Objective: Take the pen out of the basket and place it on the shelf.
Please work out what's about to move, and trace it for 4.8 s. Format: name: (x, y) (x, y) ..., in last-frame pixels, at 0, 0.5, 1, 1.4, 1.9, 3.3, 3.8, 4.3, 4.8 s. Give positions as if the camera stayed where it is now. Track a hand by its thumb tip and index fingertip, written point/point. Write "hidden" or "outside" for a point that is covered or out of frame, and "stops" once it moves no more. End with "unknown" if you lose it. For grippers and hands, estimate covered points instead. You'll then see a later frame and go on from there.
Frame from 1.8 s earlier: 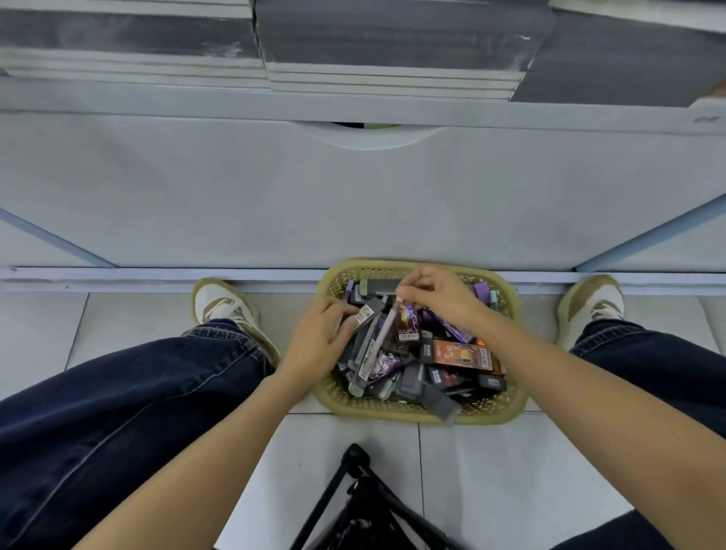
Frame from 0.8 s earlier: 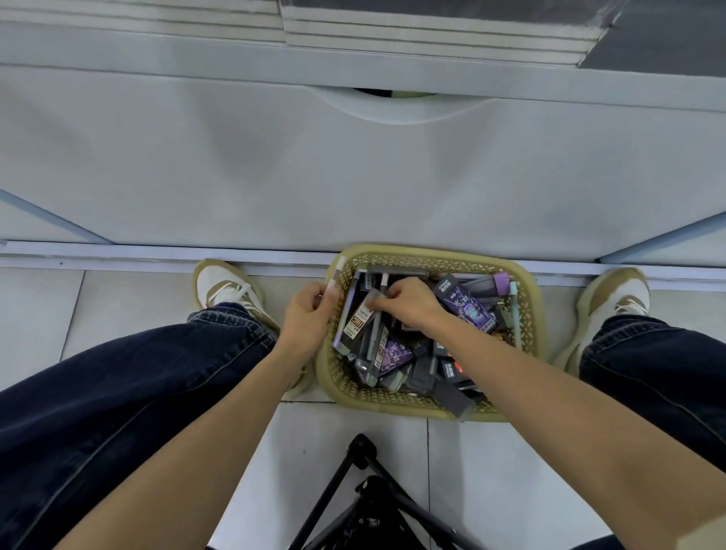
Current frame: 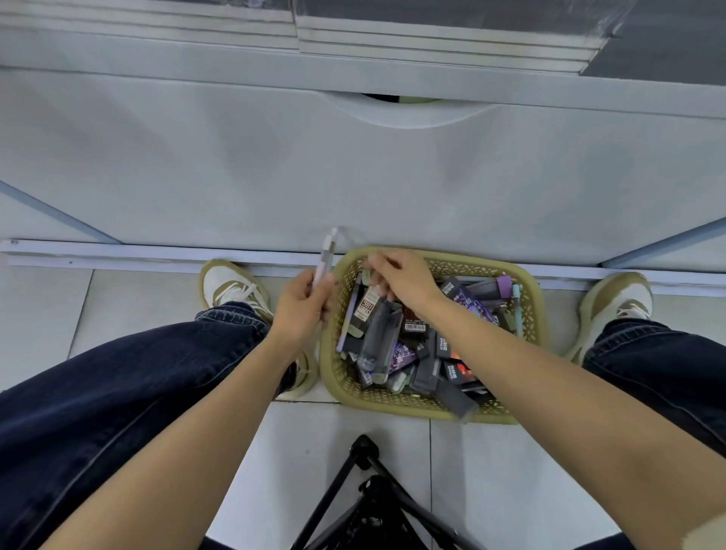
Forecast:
pale pink pen: (324, 262) (319, 272) (371, 249) hidden hidden hidden hidden hidden hidden
gray pen with white cap: hidden (327, 267) (392, 240) outside hidden hidden hidden hidden hidden
lavender pen: (348, 314) (338, 297) hidden hidden hidden hidden hidden hidden hidden
left hand: (332, 277)/(336, 287) (327, 284)/(331, 298) (399, 257)/(392, 294) (619, 1)/(604, 105) unknown
right hand: (371, 259)/(363, 272) (349, 287)/(349, 292) (419, 217)/(408, 208) unknown

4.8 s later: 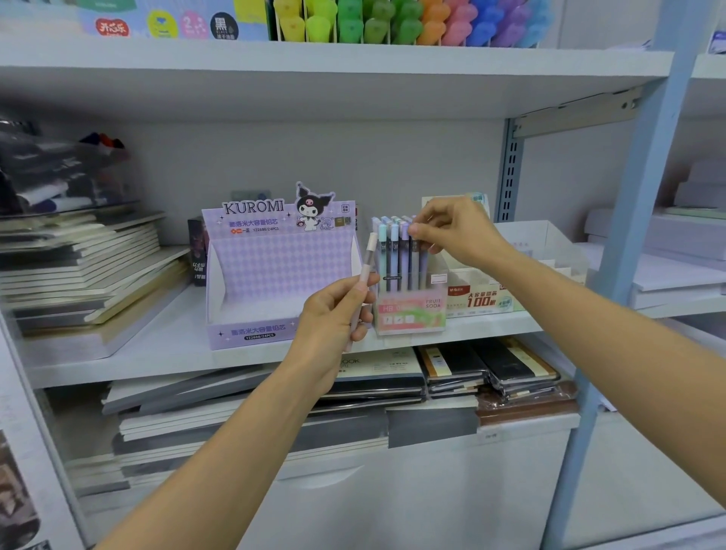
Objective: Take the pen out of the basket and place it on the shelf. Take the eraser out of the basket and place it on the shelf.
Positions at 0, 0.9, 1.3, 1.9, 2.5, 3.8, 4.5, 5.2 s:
pale pink pen: (368, 266) (422, 235) (440, 242) (430, 256) (427, 256) hidden hidden hidden
left hand: (364, 285)/(380, 279) (402, 271)/(403, 259) (402, 316)/(401, 260) (401, 320)/(399, 264) (399, 321)/(399, 265) outside outside outside
right hand: (409, 225)/(412, 225) (445, 201)/(432, 195) (456, 212)/(448, 201) (443, 214)/(436, 207) (430, 218)/(431, 207) outside outside outside

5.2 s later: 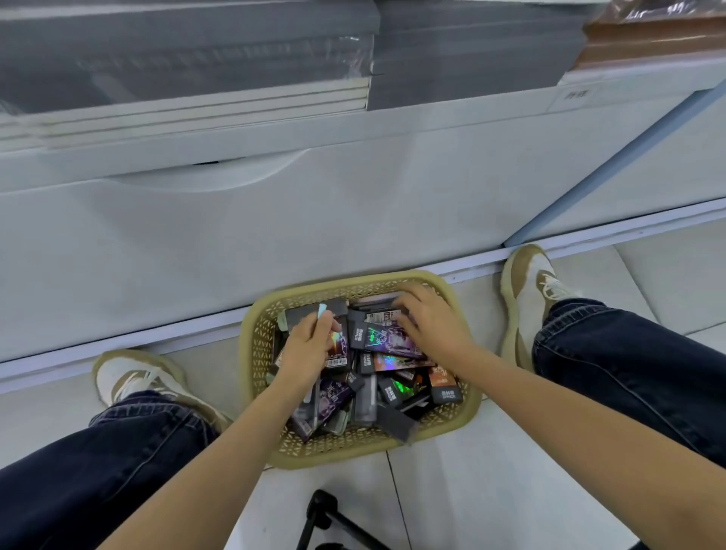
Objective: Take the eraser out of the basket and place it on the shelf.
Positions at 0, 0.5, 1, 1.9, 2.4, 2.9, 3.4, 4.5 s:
mint pen with light blue cap: (320, 315) (318, 320) (312, 313) (320, 336) (320, 338) (312, 321) (247, 330) hidden
pastel gradient pen: (377, 299) (377, 299) (374, 315) (336, 321) (336, 322) (324, 296) (228, 293) hidden
purple Kuromi eraser pack: hidden hidden hidden hidden hidden (383, 306) (360, 293) hidden
left hand: (328, 310)/(338, 332) (323, 314)/(336, 332) (328, 311)/(331, 314) (336, 337)/(332, 352) (335, 335)/(331, 351) (340, 302)/(331, 323) (328, 296)/(324, 310) unknown
right hand: (398, 313)/(397, 305) (382, 315)/(388, 303) (383, 315)/(378, 309) (395, 367)/(400, 322) (396, 339)/(396, 326) (395, 292)/(384, 296) (356, 279)/(348, 273) unknown

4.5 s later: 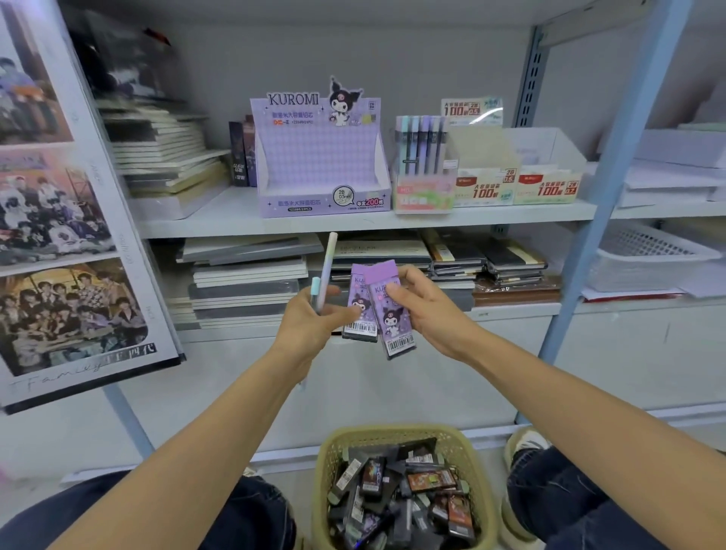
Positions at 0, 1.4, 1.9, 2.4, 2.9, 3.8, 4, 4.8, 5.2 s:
mint pen with light blue cap: (314, 297) (186, 178) (187, 175) (206, 177) (237, 178) (239, 176) (242, 172) (247, 187) (243, 184)
pastel gradient pen: (327, 270) (183, 139) (187, 137) (209, 138) (244, 145) (250, 145) (257, 140) (269, 160) (263, 155)
purple Kuromi eraser pack: (392, 316) (243, 118) (244, 119) (247, 90) (276, 118) (262, 127) (247, 100) (247, 100) hidden
purple Kuromi eraser pack: (363, 302) (228, 147) (233, 146) (239, 146) (249, 162) (255, 162) (264, 159) (300, 150) (291, 155)
left hand: (360, 308)/(340, 293) (229, 164)/(222, 164) (233, 163)/(227, 162) (241, 161)/(238, 164) (253, 172)/(246, 178) (258, 172)/(249, 177) (265, 169)/(255, 176) (267, 182)/(280, 192) (263, 177)/(278, 189)
right hand: (386, 285)/(378, 279) (284, 144)/(283, 135) (285, 147)/(275, 125) (299, 123)/(298, 100) (319, 145)/(324, 126) (296, 147)/(291, 129) (282, 126)/(279, 103) (315, 136)/(313, 130) (297, 141)/(291, 131)

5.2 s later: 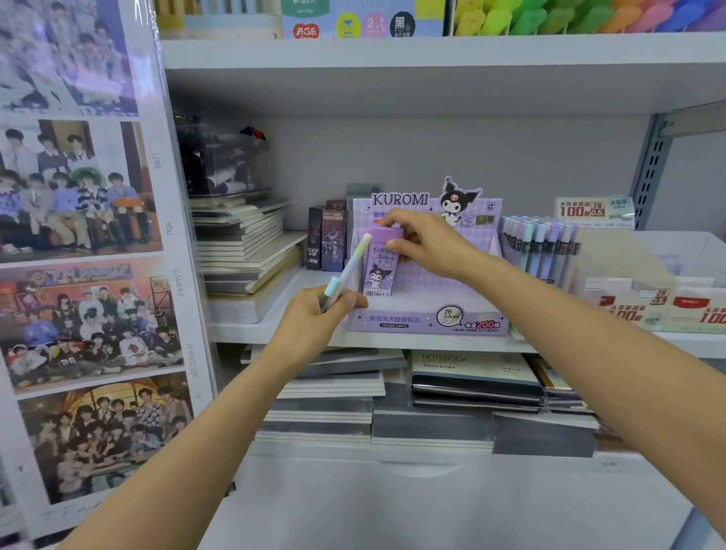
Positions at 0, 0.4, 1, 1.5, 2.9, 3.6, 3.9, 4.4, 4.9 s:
mint pen with light blue cap: (328, 296) (327, 293) (356, 298) (437, 307) (480, 309) (476, 311) (493, 313) (551, 278) (573, 249)
pastel gradient pen: (353, 262) (350, 258) (434, 245) (503, 301) (545, 248) (524, 263) (525, 262) stops
left hand: (352, 289)/(367, 302) (350, 289)/(364, 301) (403, 267)/(414, 276) (498, 273)/(491, 275) (493, 282)/(504, 280) (490, 285)/(500, 281) (514, 281)/(510, 271) (549, 289)/(549, 286) (534, 320)/(540, 261)
right hand: (388, 243)/(382, 231) (382, 242)/(382, 238) (473, 224)/(468, 223) (534, 277)/(516, 268) (557, 222)/(547, 217) (521, 241)/(526, 231) (526, 249)/(518, 247) (588, 235)/(579, 225) (604, 216)/(594, 208)

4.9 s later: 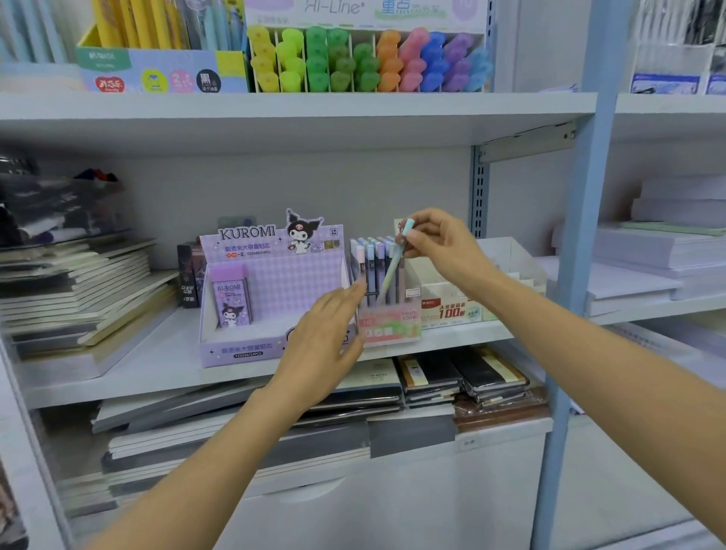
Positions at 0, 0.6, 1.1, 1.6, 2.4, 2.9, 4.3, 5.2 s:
mint pen with light blue cap: (394, 263) (376, 272) (371, 279) hidden hidden hidden hidden hidden
left hand: (364, 329)/(363, 278) (359, 332)/(363, 279) (346, 369)/(356, 341) outside outside outside outside outside
right hand: (410, 234)/(403, 228) (376, 249)/(372, 240) (379, 286)/(377, 275) outside outside outside outside outside

